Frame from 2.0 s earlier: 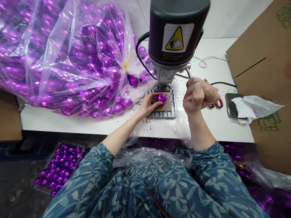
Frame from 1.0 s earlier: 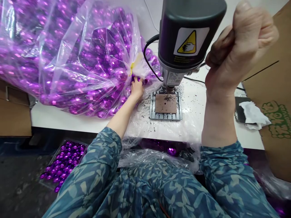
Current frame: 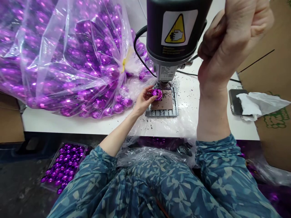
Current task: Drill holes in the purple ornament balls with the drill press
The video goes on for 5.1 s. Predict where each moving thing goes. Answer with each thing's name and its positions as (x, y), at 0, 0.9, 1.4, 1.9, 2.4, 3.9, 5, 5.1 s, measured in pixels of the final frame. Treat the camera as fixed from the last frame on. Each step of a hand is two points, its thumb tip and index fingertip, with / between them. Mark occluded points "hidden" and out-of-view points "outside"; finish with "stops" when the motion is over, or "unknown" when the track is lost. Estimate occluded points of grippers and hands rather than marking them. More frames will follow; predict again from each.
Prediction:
drill press feed lever: (195, 58) (194, 58) (193, 61) (191, 66) (191, 68) (195, 57) (194, 59) (193, 60)
purple ornament ball: (143, 76) (143, 76) (143, 76) (143, 76) (143, 76) (140, 76) (162, 96) (162, 97)
left hand: (157, 96)/(154, 88) (163, 101)/(159, 93) (165, 103)/(159, 93) (164, 104)/(160, 93) (165, 103)/(160, 93) (146, 80)/(141, 71) (165, 103)/(161, 93) (166, 102)/(161, 93)
right hand: outside/(234, 25) outside/(232, 29) (234, 6)/(221, 52) (215, 61)/(208, 83) (203, 76)/(198, 91) outside/(226, 38) outside/(222, 42) (249, 3)/(220, 49)

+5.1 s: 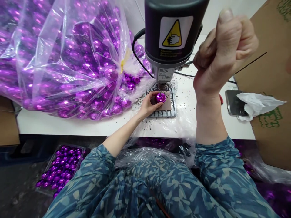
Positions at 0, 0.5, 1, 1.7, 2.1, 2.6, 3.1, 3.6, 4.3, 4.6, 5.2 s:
drill press feed lever: (190, 62) (188, 67) (188, 69) (189, 63) (188, 63) (189, 62) (189, 63) (189, 63) (189, 64) (190, 64) (189, 67)
purple ornament ball: (161, 97) (161, 97) (161, 97) (163, 135) hidden hidden hidden hidden hidden hidden hidden
purple ornament ball: hidden hidden hidden hidden (131, 81) (135, 83) (137, 88) (154, 98) (160, 98) stops
left hand: (164, 103)/(159, 94) (164, 103)/(159, 94) (164, 103)/(159, 94) (158, 123)/(157, 113) (134, 87)/(137, 82) (139, 89)/(136, 81) (143, 89)/(134, 81) (158, 101)/(152, 94) (163, 103)/(160, 94) stops
right hand: (241, 10)/(215, 52) (214, 60)/(204, 84) (197, 80)/(196, 93) (241, 18)/(213, 55) (241, 15)/(212, 55) (241, 15)/(213, 56) (238, 17)/(212, 57) (243, 20)/(211, 57) (239, 24)/(212, 58) (244, 26)/(212, 61) (211, 65)/(203, 87)

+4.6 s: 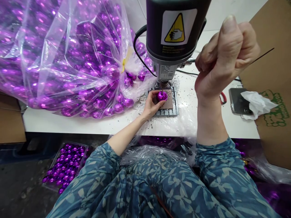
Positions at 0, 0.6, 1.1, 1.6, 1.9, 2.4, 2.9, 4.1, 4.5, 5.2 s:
drill press feed lever: (192, 61) (191, 64) (190, 68) (194, 55) (195, 55) (194, 57) (194, 56) (192, 60) (190, 64) (190, 67)
purple ornament ball: (162, 96) (162, 95) (162, 96) (159, 123) (156, 145) hidden hidden hidden hidden hidden
purple ornament ball: (141, 76) (141, 76) (141, 76) (141, 76) (141, 76) (142, 73) (154, 93) (162, 96) stops
left hand: (166, 101)/(159, 92) (166, 101)/(160, 93) (166, 101)/(160, 93) (165, 128)/(161, 116) (142, 81)/(142, 81) (146, 76)/(144, 69) (155, 95)/(154, 87) (165, 102)/(160, 93) stops
right hand: (251, 19)/(215, 58) (215, 62)/(205, 85) (204, 74)/(198, 92) outside/(230, 27) outside/(233, 30) outside/(230, 37) outside/(224, 35) (237, 10)/(214, 52) (219, 53)/(204, 81) (202, 78)/(197, 92)

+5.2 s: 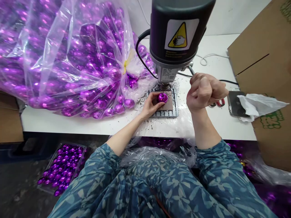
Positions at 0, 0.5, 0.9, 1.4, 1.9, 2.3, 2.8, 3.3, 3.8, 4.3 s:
drill press feed lever: (191, 70) (195, 61) (195, 60) (196, 59) (195, 60) (195, 61) (195, 61) (192, 67) (191, 71) (196, 58)
purple ornament ball: (162, 97) (161, 98) (156, 133) hidden hidden hidden hidden hidden hidden hidden
purple ornament ball: (133, 83) (133, 83) (133, 83) (133, 79) (152, 92) (159, 94) (163, 98) stops
left hand: (165, 103)/(161, 95) (165, 103)/(159, 96) (151, 110)/(151, 107) (139, 82)/(138, 79) (150, 90)/(149, 85) (160, 96)/(156, 90) (166, 103)/(162, 94) stops
right hand: (202, 81)/(197, 94) outside/(219, 47) outside/(226, 37) outside/(227, 41) outside/(226, 38) (253, 1)/(225, 41) outside/(225, 45) (222, 54)/(205, 82) (199, 82)/(196, 94) outside/(227, 25)

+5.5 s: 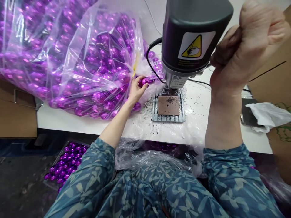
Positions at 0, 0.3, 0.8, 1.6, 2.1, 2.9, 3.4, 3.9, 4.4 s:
drill press feed lever: (208, 65) (208, 66) (207, 67) (207, 68) (207, 71) (203, 75) (202, 76) (202, 77) (207, 67)
purple ornament ball: (144, 82) (149, 91) (164, 97) (169, 102) (169, 103) (169, 103) (170, 102) (170, 102) (167, 107)
left hand: (149, 84)/(145, 78) (148, 89)/(149, 81) (165, 100)/(162, 92) (171, 108)/(168, 97) (170, 110)/(168, 98) (172, 108)/(168, 99) (172, 108)/(168, 99) (172, 108)/(168, 99) (172, 113)/(168, 105)
right hand: (243, 2)/(245, 41) outside/(244, 37) (252, 1)/(244, 36) outside/(244, 39) (272, 23)/(236, 57) (247, 57)/(220, 85) (229, 76)/(216, 96) (215, 90)/(208, 101) (245, 8)/(241, 42)

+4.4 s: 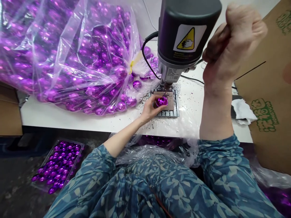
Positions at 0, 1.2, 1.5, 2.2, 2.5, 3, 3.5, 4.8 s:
drill press feed lever: (200, 61) (200, 61) (199, 62) (199, 63) (200, 64) (197, 68) (196, 71) (199, 63)
purple ornament ball: (137, 85) (139, 81) (155, 94) (164, 97) (165, 98) (165, 97) (165, 97) (158, 144)
left hand: (167, 108)/(163, 100) (132, 77)/(135, 77) (153, 90)/(152, 91) (166, 103)/(162, 94) (167, 104)/(162, 94) (168, 104)/(163, 94) (168, 104)/(163, 94) (139, 82)/(138, 79)
right hand: (233, 5)/(229, 37) (234, 3)/(232, 35) (233, 3)/(232, 35) (235, 6)/(231, 36) (244, 8)/(227, 45) (228, 57)/(211, 82) (210, 75)/(202, 92) (235, 10)/(227, 52)

